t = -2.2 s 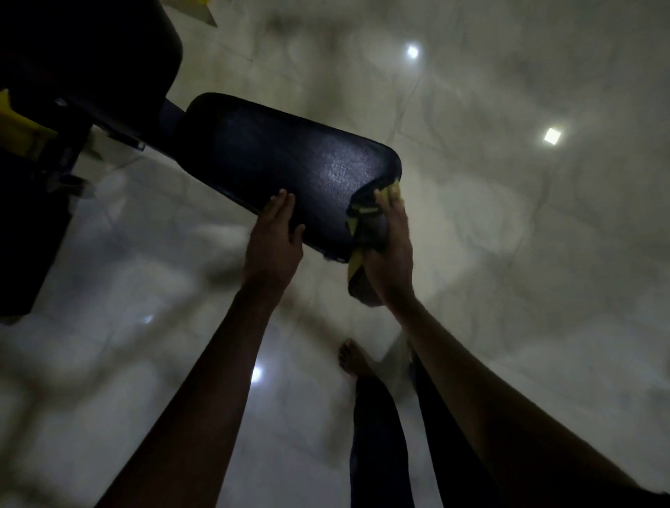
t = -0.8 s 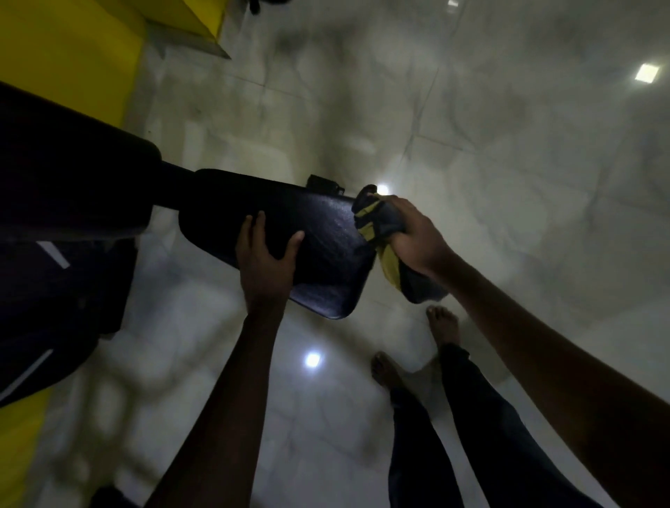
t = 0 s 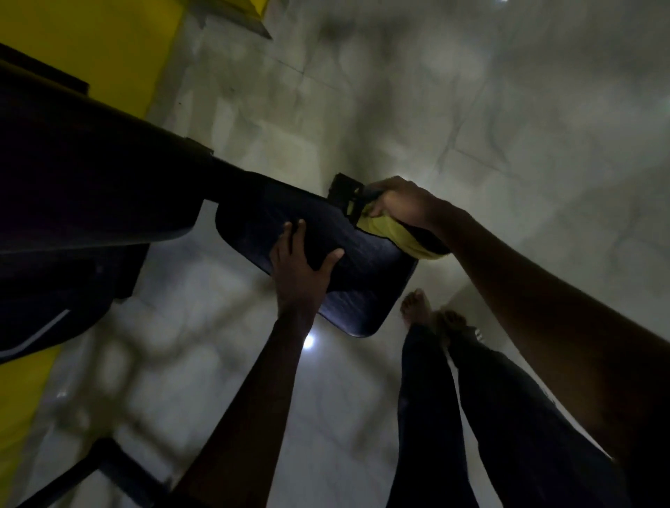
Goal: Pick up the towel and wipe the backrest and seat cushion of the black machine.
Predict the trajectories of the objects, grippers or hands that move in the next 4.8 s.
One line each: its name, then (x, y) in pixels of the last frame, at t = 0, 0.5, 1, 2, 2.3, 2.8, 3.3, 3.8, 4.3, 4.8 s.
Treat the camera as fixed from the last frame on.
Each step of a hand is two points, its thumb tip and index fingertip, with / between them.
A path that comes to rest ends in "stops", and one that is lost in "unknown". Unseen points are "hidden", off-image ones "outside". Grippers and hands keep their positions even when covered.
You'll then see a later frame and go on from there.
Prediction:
yellow and dark gray towel: (394, 226) (368, 208) (316, 185) (319, 190) (337, 210) (300, 238) (265, 264) (261, 263) (252, 255) (259, 267)
left hand: (338, 249)/(302, 226) (296, 234)/(257, 223) (295, 229)/(256, 222) (287, 228)/(249, 222) (307, 281)/(280, 271) unknown
right hand: (378, 218)/(358, 203) (341, 203)/(328, 198) (297, 183)/(287, 185) (292, 184)/(289, 183) (322, 244)/(296, 220) unknown

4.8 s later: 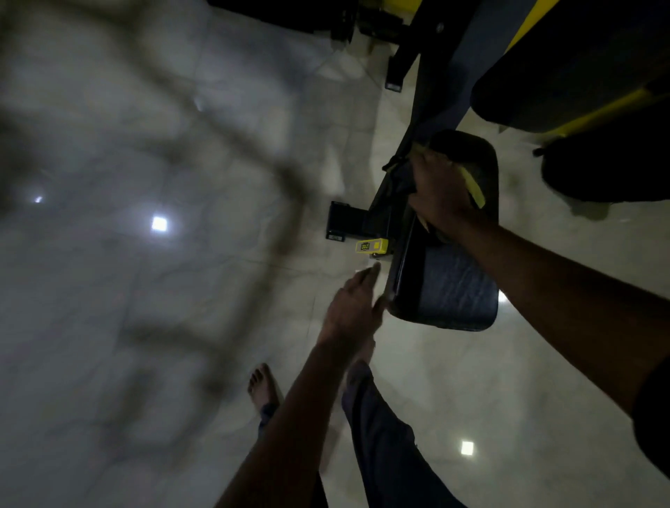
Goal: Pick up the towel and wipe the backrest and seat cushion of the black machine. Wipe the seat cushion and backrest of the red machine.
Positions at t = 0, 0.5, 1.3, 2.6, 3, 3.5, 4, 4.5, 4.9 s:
yellow and dark gray towel: (431, 191) (273, 92) hidden hidden hidden hidden outside outside outside
left hand: (384, 292)/(372, 260) outside unknown
right hand: (414, 195)/(417, 161) (178, 18)/outside unknown

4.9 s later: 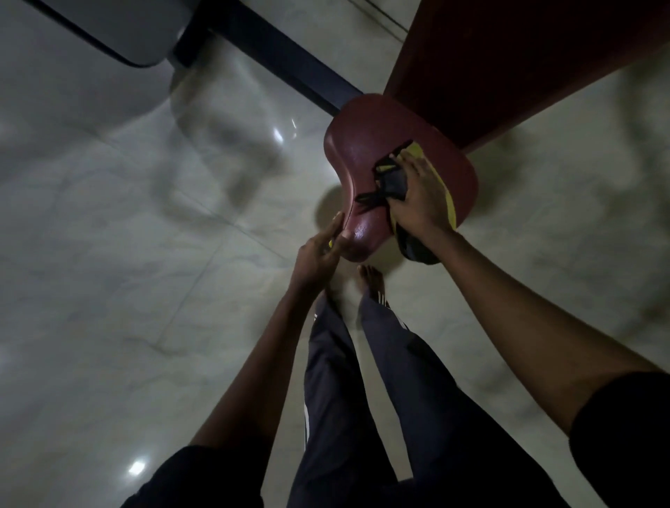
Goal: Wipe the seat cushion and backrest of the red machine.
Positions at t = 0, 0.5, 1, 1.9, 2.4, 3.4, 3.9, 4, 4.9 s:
yellow and dark gray towel: (410, 201) (388, 207) (377, 240) (377, 253) (389, 254) (448, 220) (449, 206) (441, 210) (373, 204)
left hand: (346, 235)/(342, 214) (313, 221)/(336, 230) (280, 192)/(325, 208) (348, 215)/(350, 212) (349, 205)/(355, 203) (378, 210)/(373, 183) (371, 213)/(341, 194) (366, 219)/(335, 200) (356, 239)/(314, 222)
right hand: (387, 200)/(397, 161) (363, 220)/(357, 186) (340, 265)/(331, 229) (372, 277)/(364, 239) (379, 264)/(396, 223) (449, 215)/(465, 180) (425, 203)/(438, 164) (423, 214)/(433, 170) (357, 209)/(343, 196)

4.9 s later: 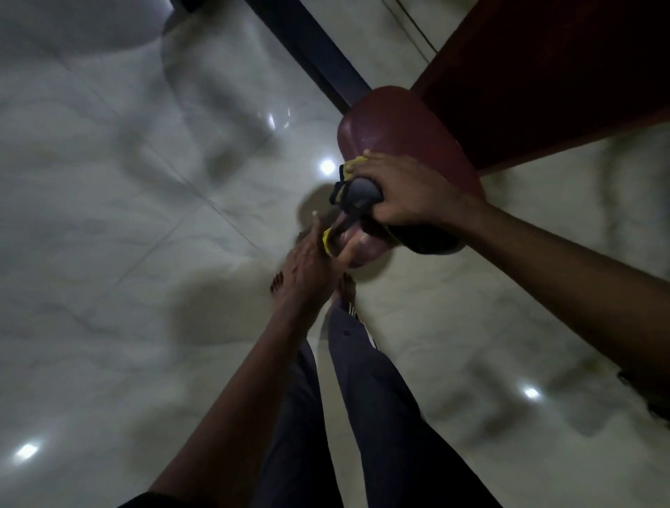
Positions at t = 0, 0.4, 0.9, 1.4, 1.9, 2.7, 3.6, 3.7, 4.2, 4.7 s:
yellow and dark gray towel: (387, 204) (374, 202) (367, 211) (365, 184) (387, 168) (381, 133) (422, 129) (436, 143) (445, 145) (470, 207)
left hand: (359, 241)/(312, 211) (352, 248)/(347, 233) (329, 256)/(342, 250) (336, 226)/(344, 231) (347, 202)/(354, 202) (364, 173)/(356, 162) (384, 118)/(348, 100) (408, 116)/(367, 90) (404, 126)/(381, 96) (420, 135)/(423, 109)
right hand: (370, 206)/(355, 188) (345, 212)/(345, 200) (333, 216)/(336, 204) (357, 195)/(346, 161) (381, 180)/(377, 136) (361, 152)/(344, 122) (399, 115)/(414, 84) (416, 125)/(435, 101) (428, 124)/(439, 106) (472, 175)/(488, 172)

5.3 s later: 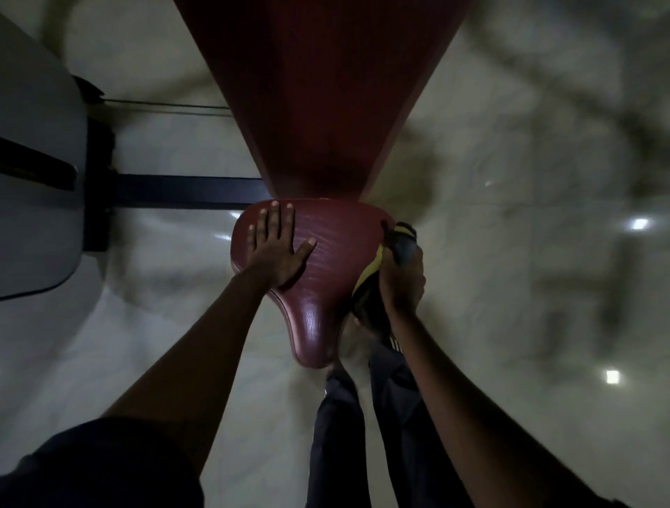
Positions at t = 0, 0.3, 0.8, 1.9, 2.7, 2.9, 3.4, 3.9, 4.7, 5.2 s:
yellow and dark gray towel: (382, 274) (381, 287) (350, 326) outside outside outside outside outside outside outside
left hand: (312, 237)/(287, 205) (320, 245)/(287, 206) (328, 258)/(287, 205) outside outside outside outside outside outside outside
right hand: (390, 244)/(402, 243) (396, 259)/(404, 268) (362, 291)/(368, 295) outside outside outside outside outside outside outside

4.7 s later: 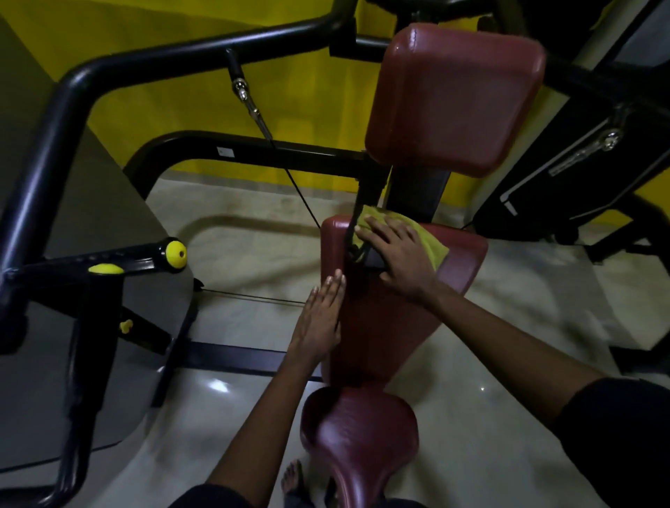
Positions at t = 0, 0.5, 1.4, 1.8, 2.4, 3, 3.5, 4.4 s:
yellow and dark gray towel: (398, 241) (375, 236) (359, 254) (352, 272) (358, 265) (354, 279) (349, 297) (343, 340)
left hand: (336, 320)/(339, 277) (331, 326)/(334, 291) (202, 228)/(185, 234) (177, 237)/(148, 247) (308, 343)/(306, 326) (340, 374)/(338, 373) (337, 405)/(323, 389) (334, 415)/(314, 402)
right hand: (385, 277)/(364, 230) (361, 268)/(337, 229) (339, 289)/(320, 257) (333, 309)/(317, 282) (339, 287)/(323, 266) (331, 307)/(322, 282) (329, 331)/(325, 306) (331, 371)/(334, 353)

